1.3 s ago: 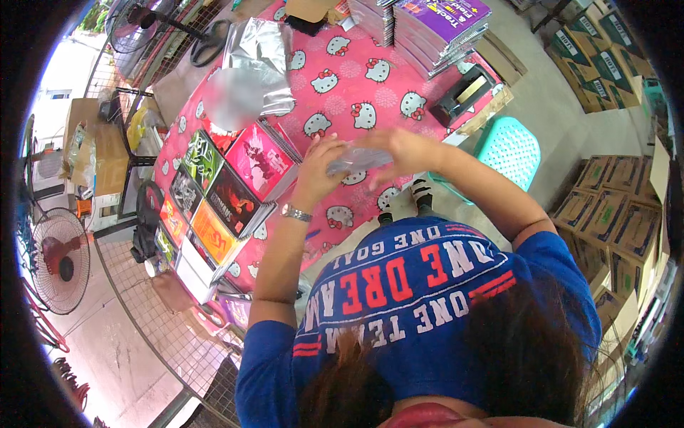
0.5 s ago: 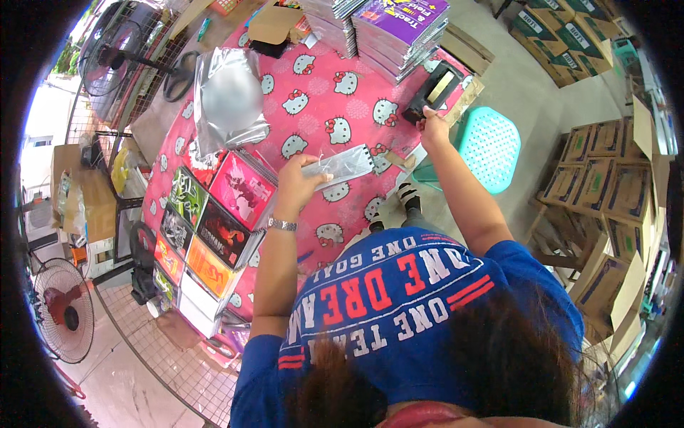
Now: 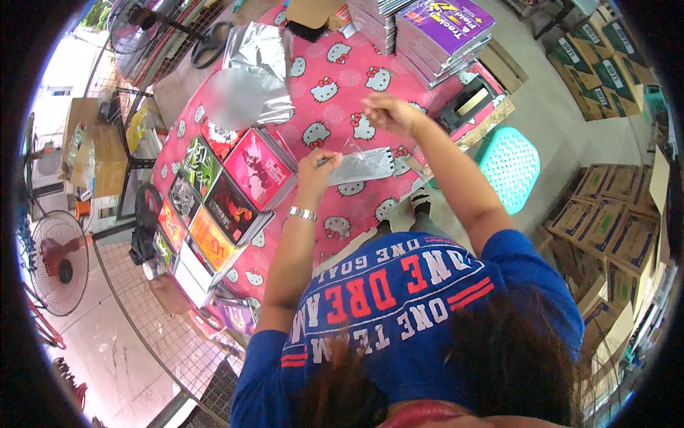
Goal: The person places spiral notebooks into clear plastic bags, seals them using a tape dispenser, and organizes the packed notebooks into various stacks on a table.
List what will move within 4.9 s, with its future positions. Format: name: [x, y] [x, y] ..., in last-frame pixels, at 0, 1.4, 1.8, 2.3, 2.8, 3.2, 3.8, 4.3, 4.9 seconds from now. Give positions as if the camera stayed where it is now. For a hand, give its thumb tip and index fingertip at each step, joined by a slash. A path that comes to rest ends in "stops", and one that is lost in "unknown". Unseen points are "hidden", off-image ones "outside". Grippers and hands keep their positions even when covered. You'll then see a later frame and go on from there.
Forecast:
plastic-wrapped bundle of spiral notebooks: [360, 166] [451, 4] stops
stack of clear plastic sheets: [256, 73] [256, 73] [256, 73] [244, 83] [250, 76] [244, 71] [247, 66] [299, 82] [348, 117]
left hand: [339, 159]/[340, 158] outside outside [225, 136]/[216, 122] [232, 122]/[224, 113] [228, 118]/[225, 113] [230, 110]/[218, 95] [254, 125]/[265, 119] [299, 143]/[306, 147]
right hand: [365, 104]/[370, 111] [476, 15]/[491, 25] [480, 13]/[481, 20] [427, 81]/[457, 63] [365, 105]/[376, 85] [250, 119]/[242, 107] [241, 90]/[243, 89] [274, 84]/[252, 72] [443, 125]/[471, 119]

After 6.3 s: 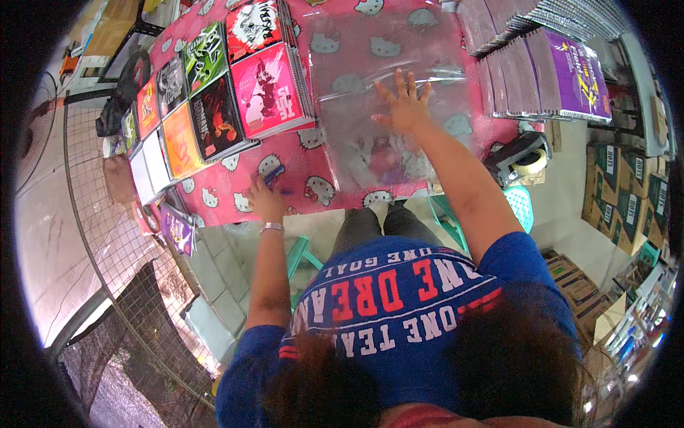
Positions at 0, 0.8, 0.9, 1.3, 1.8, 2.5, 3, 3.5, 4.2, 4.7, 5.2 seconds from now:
stack of spiral notebooks with purple and dark blue covers: [178, 229] [178, 229] [178, 229] [176, 237] [176, 219] [179, 214] [361, 47] [365, 102] [348, 91] [394, 109] [385, 118]
blue-handled pliers: [275, 182] [333, 174] stops
left hand: [279, 181]/[267, 169] [325, 175]/[318, 169] [323, 175]/[315, 168] [194, 245]/[201, 236] [178, 233]/[180, 227] [168, 258]/[165, 235] [327, 71]/[296, 32] [308, 116]/[318, 93] [353, 84]/[363, 68] [378, 132]/[351, 81] [364, 123]/[352, 98]
right hand: [376, 115]/[379, 83] [377, 186]/[372, 177] [377, 183]/[373, 173] [377, 180]/[377, 168] [324, 171]/[326, 157] [223, 233]/[203, 264] [386, 88]/[396, 45] [379, 49]/[382, 23] [384, 101]/[377, 61] [417, 137]/[432, 86] [407, 135]/[419, 94]

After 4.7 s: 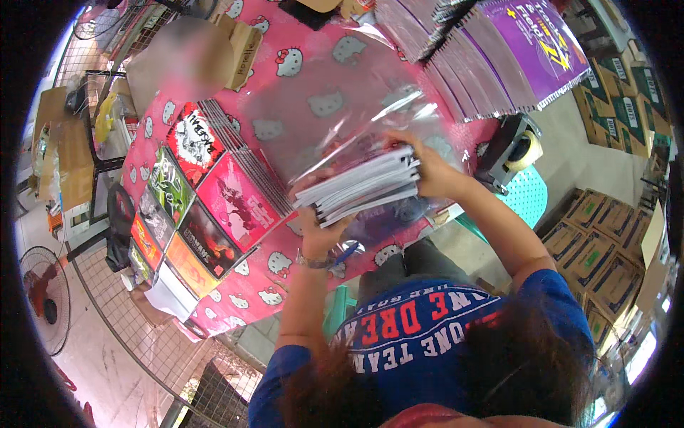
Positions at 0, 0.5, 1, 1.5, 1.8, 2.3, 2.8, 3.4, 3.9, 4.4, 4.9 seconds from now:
stack of spiral notebooks with purple and dark blue covers: [358, 187] [358, 185] [354, 189] [355, 136] stops
clear plastic wrapping sheet: hidden hidden hidden hidden hidden hidden [360, 169] [354, 161] [364, 158] [361, 137] [352, 130]
blue-handled pliers: [342, 255] [342, 255] [342, 255] [342, 255] [342, 255] [342, 255] [331, 247] [326, 247] [335, 247] stops
left hand: [354, 211]/[304, 173] [340, 195]/[318, 172] [343, 196]/[330, 174] [323, 152]/[312, 133] [324, 127]/[318, 125] [312, 139]/[296, 133] [327, 243]/[316, 244] [324, 245]/[317, 243] [317, 212]/[312, 203] [289, 198]/[283, 196] [386, 193]/[369, 164]
right hand: [394, 198]/[386, 134] [386, 188]/[378, 142] [383, 209]/[379, 140] [380, 120]/[400, 108] [382, 117]/[398, 119] [371, 227]/[372, 219] [366, 229]/[365, 224] [362, 223]/[356, 215] [382, 206]/[366, 192] [410, 102]/[403, 96] [399, 106]/[396, 113]

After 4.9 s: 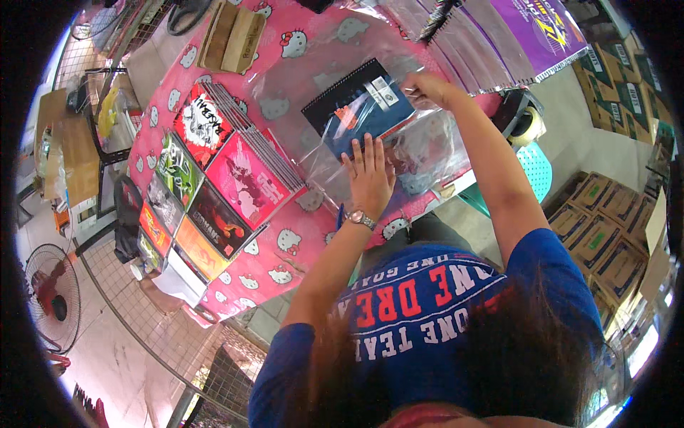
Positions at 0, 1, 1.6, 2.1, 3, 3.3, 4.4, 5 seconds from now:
clear plastic wrapping sheet: [358, 107] [344, 97] [353, 96] [358, 109] [369, 108] [366, 107] [355, 102] [358, 108]
left hand: [393, 167]/[376, 139] [388, 171]/[380, 138] [390, 169]/[382, 138] [312, 98]/[309, 85] [346, 119]/[341, 108] [347, 120]/[341, 116] [366, 148]/[344, 110] [363, 159]/[343, 124]
right hand: [403, 83]/[401, 90] [332, 48]/[330, 47] [334, 47]/[326, 42] [365, 111]/[353, 90] [369, 165]/[359, 137] [348, 156]/[352, 121] [372, 112]/[376, 119] [378, 119]/[381, 98]

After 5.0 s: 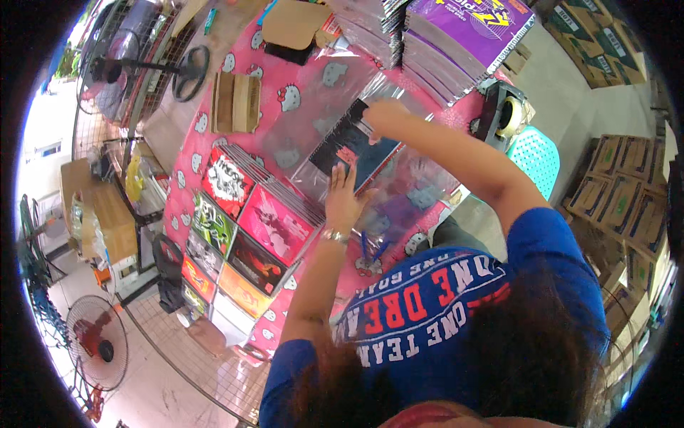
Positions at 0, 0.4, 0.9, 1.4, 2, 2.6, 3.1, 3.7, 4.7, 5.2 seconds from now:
stack of spiral notebooks with purple and dark blue covers: [354, 147] [368, 132] [378, 146] [388, 162] [377, 160] [389, 147] [374, 150] [378, 145] [378, 157] [373, 150]
clear plastic wrapping sheet: [356, 144] [365, 137] [376, 141] [384, 148] [376, 147] [390, 137] [375, 138] [380, 135] [378, 154] [371, 145]
left hand: [371, 188]/[347, 162] [315, 110]/[316, 126] [313, 178]/[330, 144] [348, 189]/[327, 147] [354, 188]/[348, 160] [411, 182]/[386, 144] [413, 174]/[396, 141] [374, 186]/[359, 148] [373, 173]/[362, 135] [360, 149]/[349, 128]
right hand: [375, 150]/[373, 131] [391, 181]/[381, 146] [394, 160]/[407, 113] [403, 176]/[391, 147] [403, 189]/[382, 163] [492, 148]/[488, 150] [397, 138]/[400, 137] [401, 180]/[389, 157] [398, 172]/[366, 123] [384, 117]/[377, 82]

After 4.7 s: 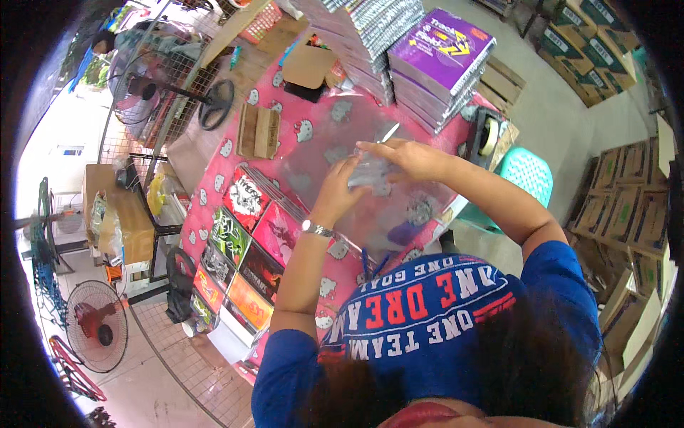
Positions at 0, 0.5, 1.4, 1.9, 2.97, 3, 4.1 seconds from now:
stack of spiral notebooks with purple and dark blue covers: [371, 169] [368, 165] [371, 162] [377, 162] [371, 199] [371, 199] [365, 197]
clear plastic wrapping sheet: [371, 167] [367, 162] [371, 160] [377, 162] [371, 199] [371, 199] [363, 192]
left hand: [370, 187]/[361, 155] [360, 169]/[352, 152] [351, 156]/[349, 152] [340, 164]/[330, 158] [300, 228]/[303, 216] [311, 225]/[313, 214] [348, 225]/[349, 213]
right hand: [390, 185]/[362, 143] [378, 140]/[372, 112] [413, 145]/[418, 151] [378, 156]/[381, 139] [413, 173]/[409, 173] [409, 183]/[404, 179] [389, 235]/[371, 211]

